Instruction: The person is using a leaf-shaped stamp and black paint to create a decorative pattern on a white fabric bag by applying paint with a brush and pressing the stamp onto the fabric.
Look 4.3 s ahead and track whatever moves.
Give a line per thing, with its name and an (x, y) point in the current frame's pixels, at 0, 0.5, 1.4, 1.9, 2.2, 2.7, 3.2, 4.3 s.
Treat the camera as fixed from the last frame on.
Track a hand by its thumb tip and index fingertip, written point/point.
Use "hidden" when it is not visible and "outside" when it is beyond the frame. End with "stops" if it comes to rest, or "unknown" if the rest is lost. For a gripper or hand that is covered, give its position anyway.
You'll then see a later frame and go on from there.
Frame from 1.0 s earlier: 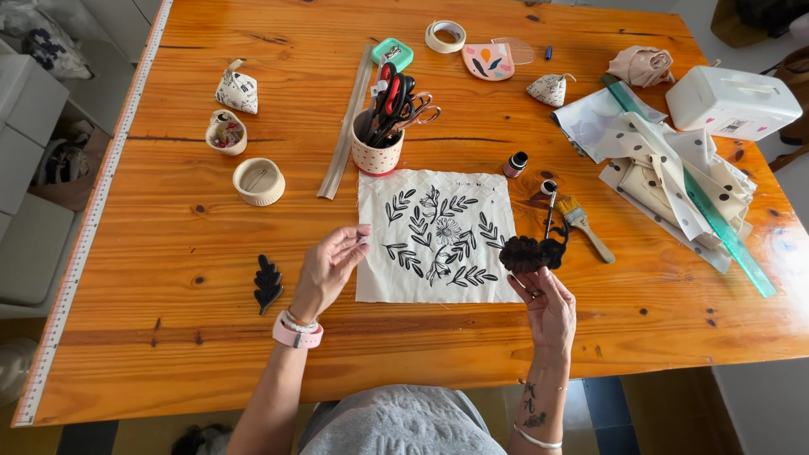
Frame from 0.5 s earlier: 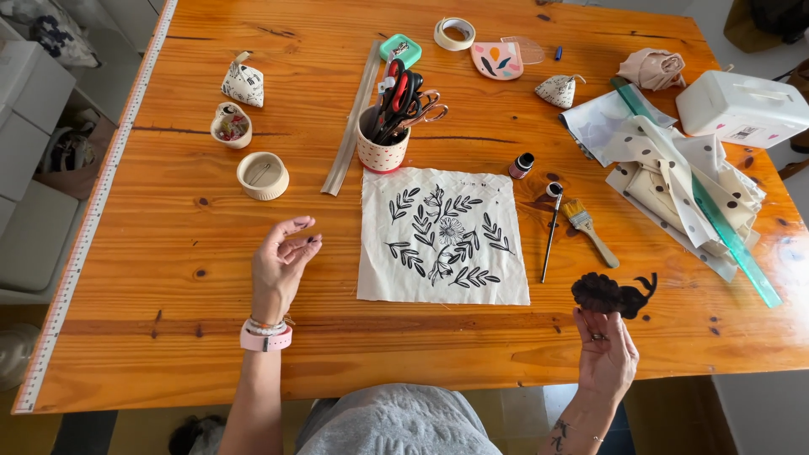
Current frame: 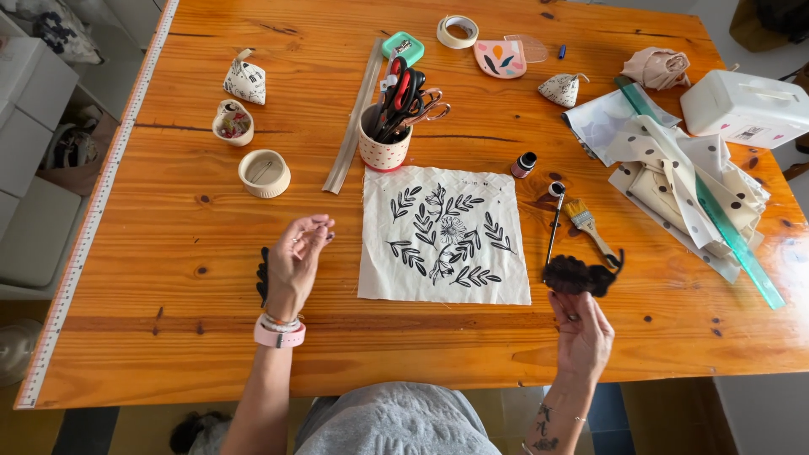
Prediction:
black flower-shaped stamp: (580, 276) (504, 271) (477, 307) (471, 310) (469, 318) (513, 308) (488, 290) (492, 264)
left hand: (324, 233)/(326, 221) (421, 280)/(430, 271) (446, 307)/(451, 301) (437, 304)/(445, 297) (438, 308)/(447, 304) (363, 255)/(381, 260) (334, 247)/(354, 252) (260, 235)/(316, 209)
right hand: (583, 298)/(576, 291) (518, 290)/(511, 284) (505, 315)/(490, 306) (517, 317)/(501, 307) (510, 324)/(494, 310) (548, 331)/(538, 315) (519, 317)/(518, 305) (520, 297)/(519, 286)

